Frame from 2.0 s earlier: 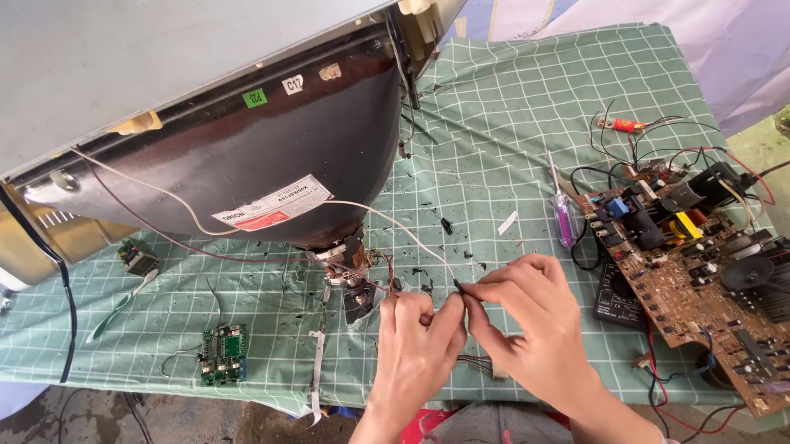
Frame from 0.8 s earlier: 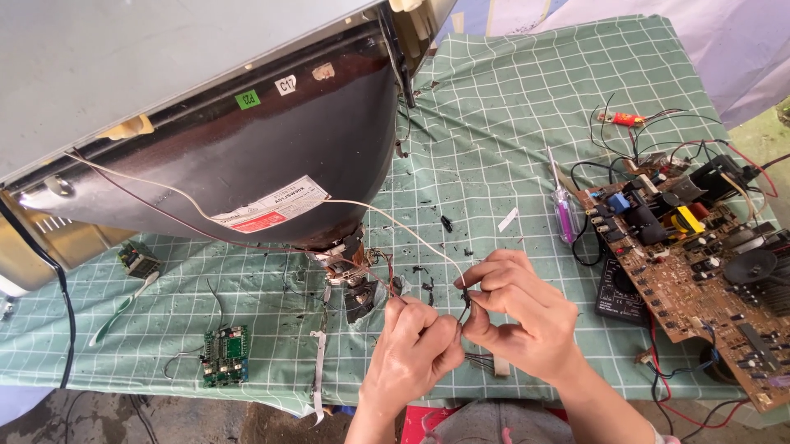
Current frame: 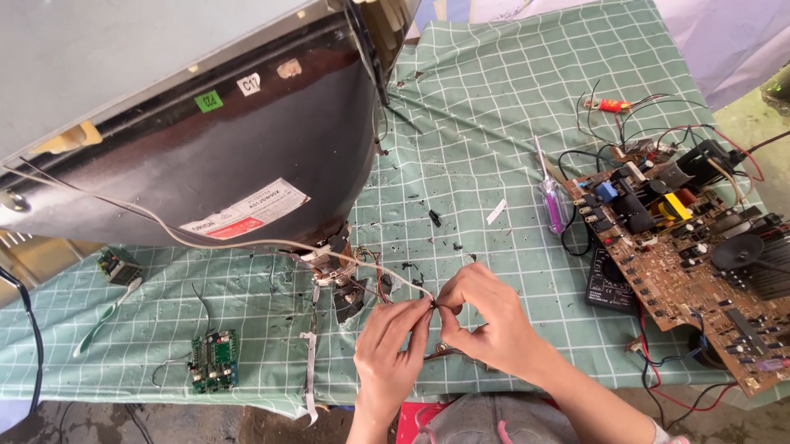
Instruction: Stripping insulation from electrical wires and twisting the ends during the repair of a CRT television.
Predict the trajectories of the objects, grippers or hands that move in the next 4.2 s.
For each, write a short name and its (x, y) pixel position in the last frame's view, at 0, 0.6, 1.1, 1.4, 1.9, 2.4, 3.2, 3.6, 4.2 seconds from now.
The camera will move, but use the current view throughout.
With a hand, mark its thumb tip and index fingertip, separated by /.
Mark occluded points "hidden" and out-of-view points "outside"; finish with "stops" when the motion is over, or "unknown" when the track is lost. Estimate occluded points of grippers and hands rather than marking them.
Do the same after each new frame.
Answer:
white electrical wire: (278, 243) (296, 215) (295, 213) (281, 226) (274, 237) (277, 226) (264, 244) (263, 240) (264, 236)
thin dark red wire: (185, 232) (180, 243) (185, 230) (196, 229) (200, 235) (201, 236) (200, 233) (203, 234) (191, 238)
left hand: (426, 312)/(428, 300) (430, 312)/(434, 308) (441, 314)/(448, 299) (444, 319)/(450, 307) (446, 334)/(456, 323) (440, 319)/(441, 307) (485, 366)/(442, 358) (495, 380)/(447, 363) (431, 323)/(441, 300)
right hand: (443, 307)/(452, 318) (448, 315)/(439, 300) (456, 307)/(453, 292) (459, 306)/(460, 302) (464, 323)/(467, 311) (460, 314)/(456, 306) (451, 332)/(460, 330) (454, 340)/(463, 336) (451, 335)/(442, 325)

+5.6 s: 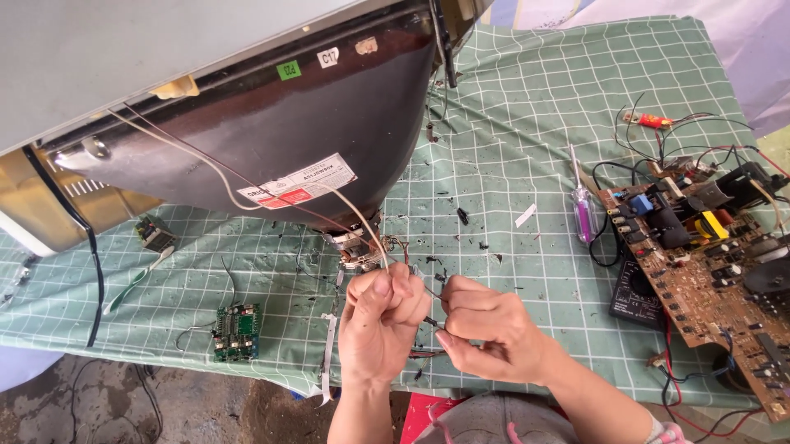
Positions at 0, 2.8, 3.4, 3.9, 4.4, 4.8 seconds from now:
white electrical wire: (323, 187) (251, 227) (277, 235) (276, 225) (267, 217) (302, 190)
thin dark red wire: (257, 187) (227, 206) stops
left hand: (385, 282)/(407, 299) (406, 300)/(411, 315) (427, 314)/(417, 328) (418, 305)/(409, 310) (417, 261)/(417, 276) (471, 260)/(467, 240)
right hand: (438, 333)/(474, 348) (432, 333)/(440, 333) (455, 337)/(458, 351) (453, 332)/(468, 340) unknown

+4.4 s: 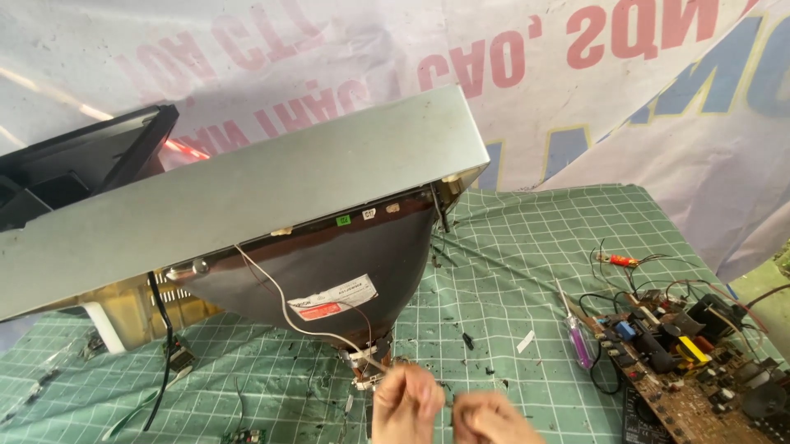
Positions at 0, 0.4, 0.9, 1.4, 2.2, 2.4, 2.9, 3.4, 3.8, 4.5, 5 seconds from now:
white electrical wire: (302, 331) (340, 305) (331, 340) (338, 333) (333, 338) (334, 338) (348, 309) (321, 332) (333, 339) (310, 336) (312, 336)
left hand: (426, 376)/(426, 390) (470, 363)/(466, 347) (486, 378)/(478, 389) (492, 383)/(487, 392) (485, 397)/(472, 411) (481, 397)/(468, 411) (472, 381)/(466, 377) (471, 383)/(461, 393) (490, 395)/(478, 405) (471, 390)/(457, 405) (477, 390)/(465, 407)

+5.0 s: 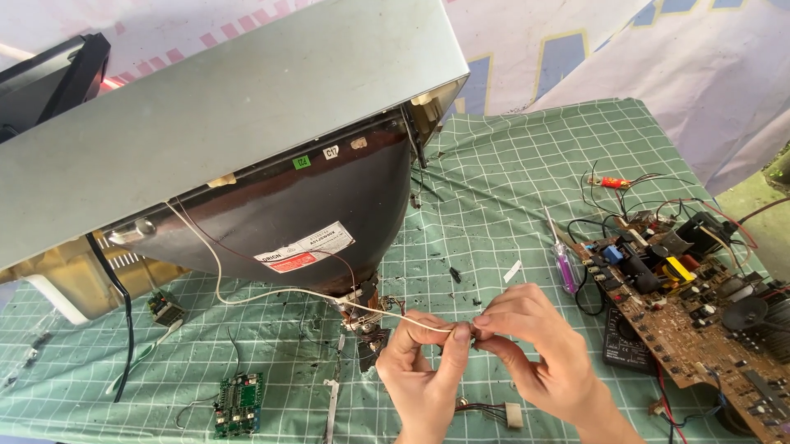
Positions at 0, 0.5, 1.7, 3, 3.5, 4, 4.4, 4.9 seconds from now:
white electrical wire: (281, 290) (283, 292) (280, 316) (261, 317) (284, 284) (295, 272) (302, 275) (298, 278)
left hand: (462, 328)/(450, 346) (459, 330)/(449, 349) (459, 351)/(446, 366) (447, 356)/(434, 369) (458, 334)/(446, 337) (467, 331)/(464, 323) (474, 331)/(475, 327) (471, 328)/(474, 323)
right hand: (483, 337)/(481, 325) (495, 339)/(501, 364) (481, 343)/(482, 337) (555, 282)/(553, 292) (485, 337)/(483, 334) (495, 333)/(487, 329) (492, 326)/(498, 315) (491, 321)/(485, 314)

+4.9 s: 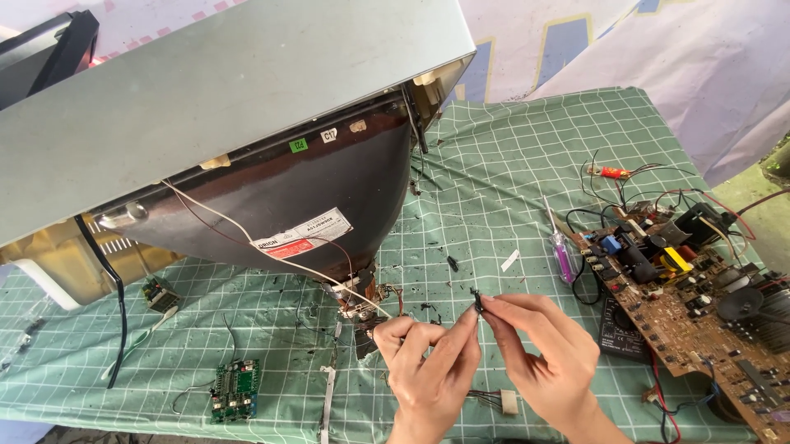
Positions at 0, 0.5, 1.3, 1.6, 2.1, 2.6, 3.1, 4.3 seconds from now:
left hand: (472, 318)/(475, 314) (470, 320)/(475, 311) (462, 320)/(465, 317) (471, 320)/(472, 319) (462, 324)/(473, 308) (472, 325)/(479, 315) (479, 327)/(481, 321) (473, 337)/(480, 329)
right hand: (492, 312)/(486, 305) (488, 310)/(486, 304) (495, 313)/(492, 307) (481, 316)/(481, 305) (492, 309)/(483, 300) (490, 311)/(492, 314) (497, 318)/(501, 325) (496, 315)/(507, 335)

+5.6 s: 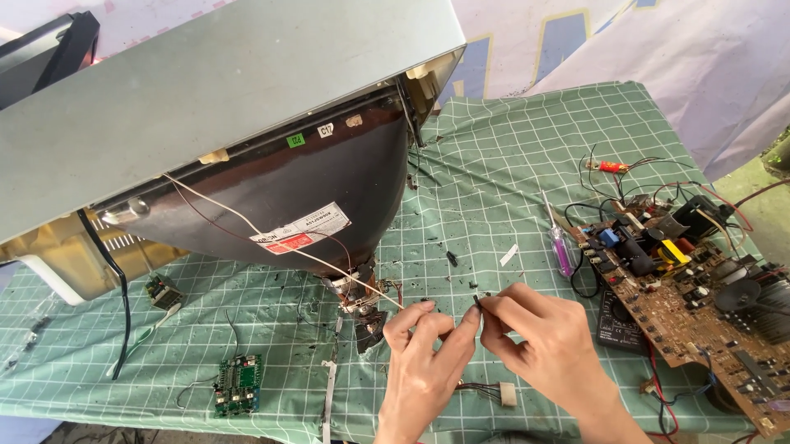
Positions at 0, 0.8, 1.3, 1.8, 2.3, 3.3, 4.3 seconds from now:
white electrical wire: (306, 255) (306, 256) (305, 255) (267, 262) (243, 264) stops
CRT television with grey frame: (236, 157) (236, 157) (236, 157) (236, 157) (236, 157) (228, 157) (256, 163)
left hand: (465, 322)/(477, 313) (473, 330)/(476, 326) (477, 341)/(473, 342) (425, 347)/(416, 351) (58, 374)/(33, 348) outside outside
right hand: (486, 310)/(484, 311) (501, 296)/(493, 301) (536, 273)/(524, 280) (541, 251)/(528, 251) (512, 183)/(523, 134) (398, 0)/outside (422, 10)/outside

